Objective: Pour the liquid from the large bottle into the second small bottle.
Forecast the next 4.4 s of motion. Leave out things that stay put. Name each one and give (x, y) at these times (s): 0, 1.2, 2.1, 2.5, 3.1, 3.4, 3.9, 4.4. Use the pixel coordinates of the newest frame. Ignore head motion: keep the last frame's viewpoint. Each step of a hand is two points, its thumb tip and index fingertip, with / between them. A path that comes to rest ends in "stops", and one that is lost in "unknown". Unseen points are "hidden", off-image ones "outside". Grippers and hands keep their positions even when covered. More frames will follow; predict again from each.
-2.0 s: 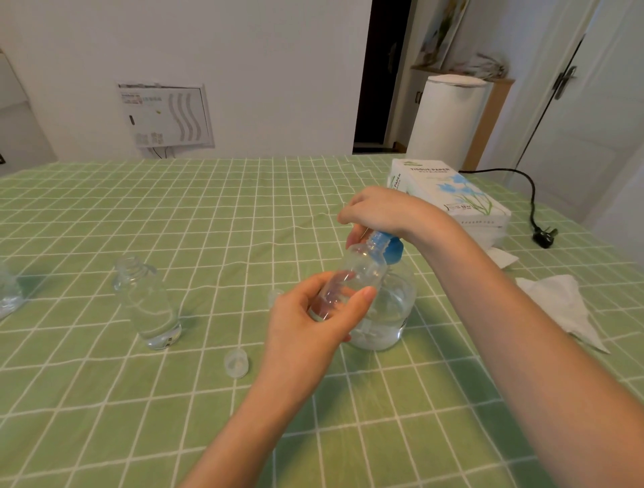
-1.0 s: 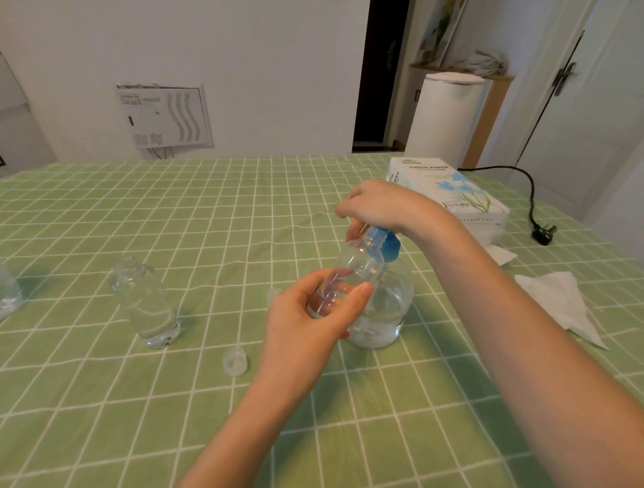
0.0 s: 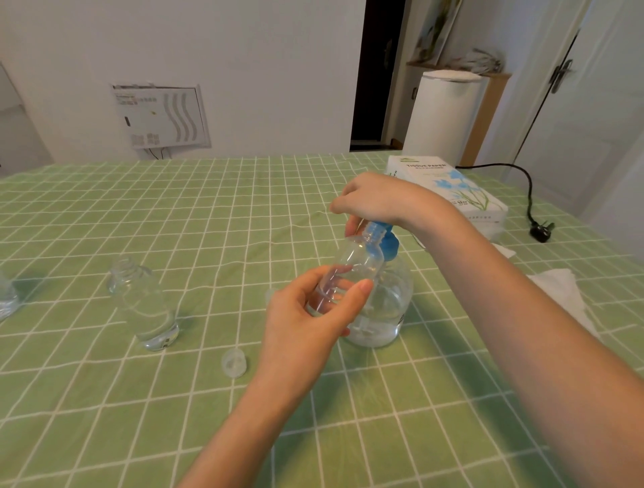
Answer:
right hand: (332, 205)/(341, 212) (330, 213)/(338, 217) (330, 212)/(341, 215) (331, 199)/(340, 202) (325, 217)/(333, 219) (329, 204)/(335, 210) (330, 218)/(340, 217) (331, 208)/(338, 210)

